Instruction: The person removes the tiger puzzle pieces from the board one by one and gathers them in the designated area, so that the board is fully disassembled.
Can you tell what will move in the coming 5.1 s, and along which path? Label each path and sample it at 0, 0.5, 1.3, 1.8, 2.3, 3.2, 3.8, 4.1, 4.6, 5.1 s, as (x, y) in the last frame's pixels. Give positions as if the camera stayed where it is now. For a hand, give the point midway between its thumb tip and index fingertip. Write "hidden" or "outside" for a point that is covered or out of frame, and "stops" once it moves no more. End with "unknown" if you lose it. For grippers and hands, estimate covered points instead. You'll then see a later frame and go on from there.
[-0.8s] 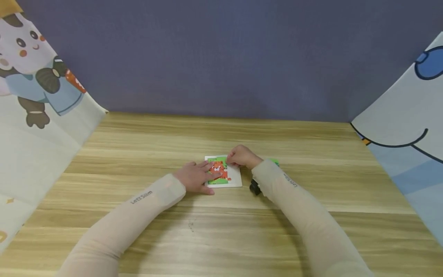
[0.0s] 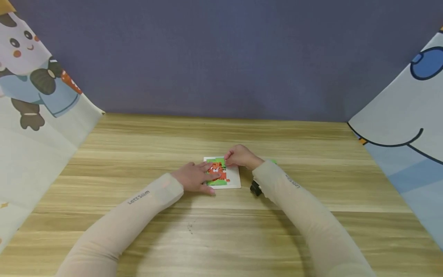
green puzzle piece with orange edge: (221, 161) (224, 161) (244, 157) (260, 155) (280, 157) (288, 160) (290, 160) (290, 162) stops
left hand: (218, 186) (217, 183) (218, 177) (215, 176) stops
right hand: (227, 164) (230, 159) (252, 156) (268, 153) (288, 152) (296, 155) (298, 157) (297, 159) stops

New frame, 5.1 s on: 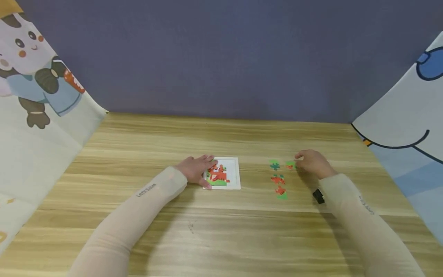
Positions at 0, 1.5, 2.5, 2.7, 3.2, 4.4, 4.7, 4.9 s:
right hand: (298, 162) (244, 165) (225, 170) (224, 171) (225, 171) stops

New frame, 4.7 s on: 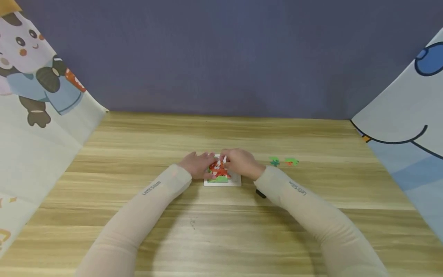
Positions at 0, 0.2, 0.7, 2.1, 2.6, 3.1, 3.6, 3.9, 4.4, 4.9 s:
orange tiger-face puzzle piece: (222, 166) (223, 166) (226, 165) (266, 168) (278, 170) (288, 171) (295, 172) (296, 174) stops
right hand: (224, 165) (226, 166) (232, 163) (266, 160) (279, 160) (291, 163) (299, 165) (300, 166) (300, 170) (301, 172)

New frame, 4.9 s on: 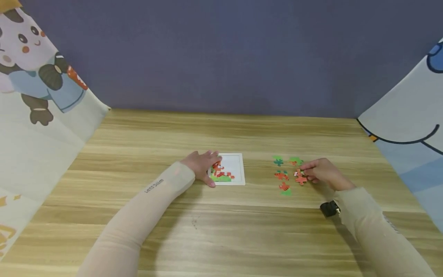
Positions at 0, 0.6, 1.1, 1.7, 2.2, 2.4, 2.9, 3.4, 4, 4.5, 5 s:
orange tiger-face puzzle piece: (300, 178) (314, 156) stops
red and green puzzle edge piece: (226, 177) (226, 177) (226, 177) (226, 177) (226, 177) (226, 177) (230, 168) (231, 167) (232, 167) (233, 166) (240, 161)
right hand: (305, 172) (298, 154) (268, 160) (241, 171) (234, 173) (234, 172) (238, 168) (240, 167) (242, 165) (243, 166) (247, 159)

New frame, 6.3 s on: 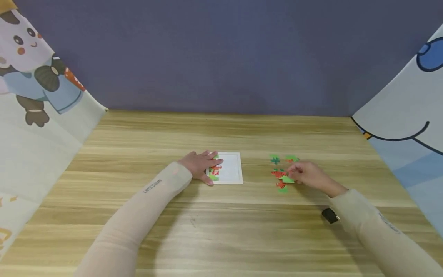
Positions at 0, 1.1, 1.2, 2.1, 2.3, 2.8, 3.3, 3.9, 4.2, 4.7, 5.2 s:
red and green puzzle edge piece: (289, 178) (301, 188) (301, 188) (299, 189) (298, 189) (302, 187) stops
right hand: (290, 175) (306, 187) (305, 186) (307, 188) (306, 186) (275, 170) (244, 162) (222, 165) stops

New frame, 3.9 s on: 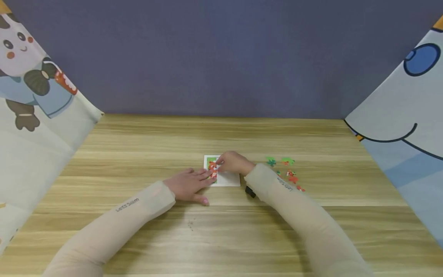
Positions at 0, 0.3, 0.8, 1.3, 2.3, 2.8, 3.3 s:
green corner puzzle piece with tiger ear: (211, 161) (211, 161) (211, 161) (211, 162) (211, 159) (227, 156) hidden
right hand: (218, 168) (217, 169) (217, 169) (217, 168) (216, 161) (228, 152) unknown

